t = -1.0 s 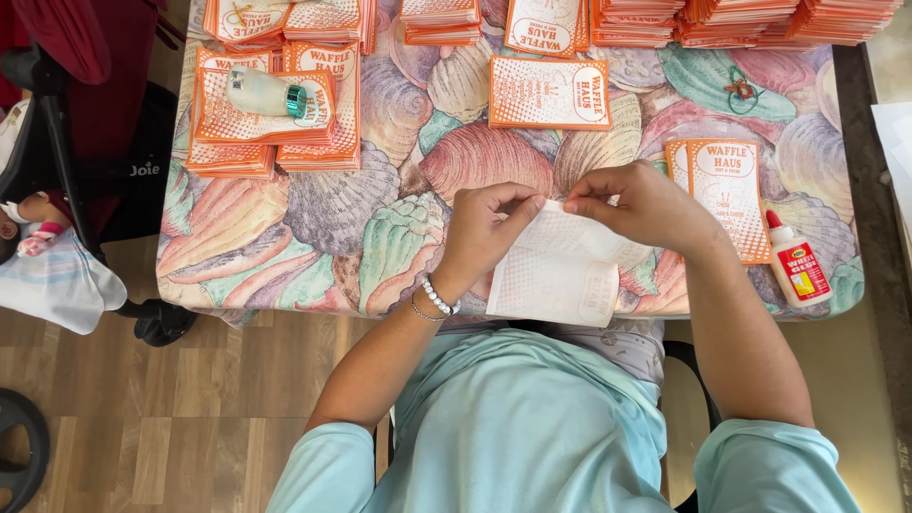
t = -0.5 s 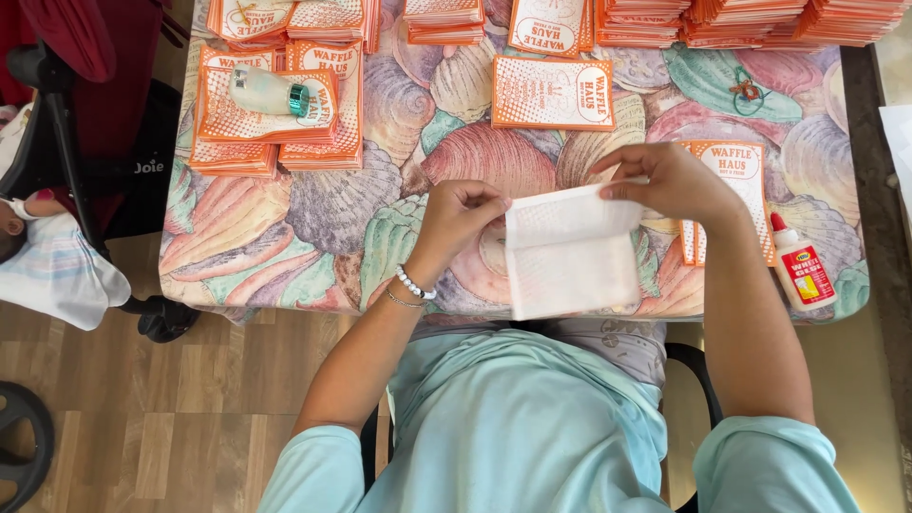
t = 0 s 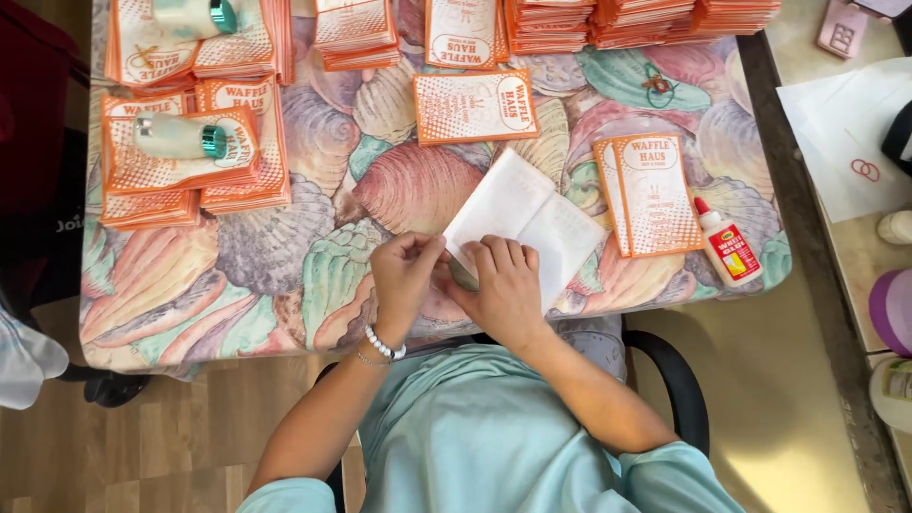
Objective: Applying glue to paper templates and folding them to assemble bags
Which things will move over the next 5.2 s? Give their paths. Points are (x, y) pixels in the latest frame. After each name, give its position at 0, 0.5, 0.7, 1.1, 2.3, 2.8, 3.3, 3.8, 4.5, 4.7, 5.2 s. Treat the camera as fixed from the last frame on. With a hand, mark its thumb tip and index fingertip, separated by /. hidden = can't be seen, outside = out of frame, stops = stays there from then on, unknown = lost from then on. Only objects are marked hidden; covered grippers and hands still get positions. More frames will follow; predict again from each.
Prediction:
white glue bottle with red tip: (728, 248) (728, 248) (728, 248) (728, 248) (789, 253) (780, 231) (519, 276) (513, 275) (547, 276) (524, 280) (538, 275)
left hand: (442, 241)/(447, 246) (455, 291)/(453, 296) (476, 290)/(470, 269) (472, 309)/(476, 275) (462, 332)/(469, 300) (459, 330)/(468, 296) (451, 327)/(470, 302) (450, 333)/(473, 303) stops
right hand: (446, 279)/(468, 245) (543, 261)/(534, 259) (552, 268)/(537, 261) (567, 283)/(548, 258) (821, 271)/(801, 282) (808, 233)/(791, 224) (506, 281)/(539, 262) (503, 277)/(532, 265) (536, 270)/(564, 265) (514, 279)/(547, 271) (528, 267)/(556, 268)

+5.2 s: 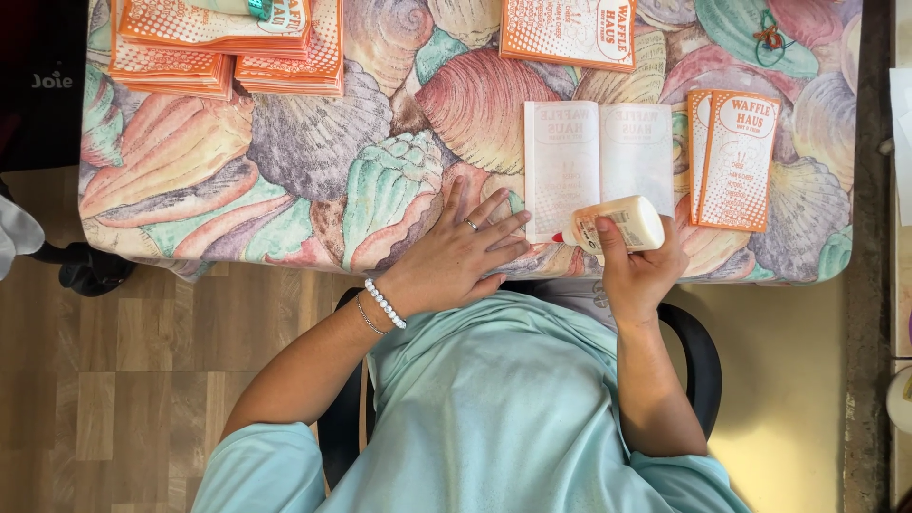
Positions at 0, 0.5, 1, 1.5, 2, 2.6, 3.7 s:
white glue bottle with red tip: (614, 227) (662, 227) (714, 224) (759, 225) (616, 210) (588, 187) (577, 75)
left hand: (502, 277)/(527, 248) (501, 276)/(527, 248) (508, 277)/(529, 246) (506, 276)/(526, 244) (501, 264)/(520, 246) (499, 260)/(516, 245) (505, 250)/(504, 239)
right hand: (598, 217)/(629, 223) (652, 214)/(677, 223) (710, 208)/(728, 233) (763, 206)/(777, 229) (609, 203)/(632, 198) (576, 178)/(601, 178) (567, 62)/(589, 68)

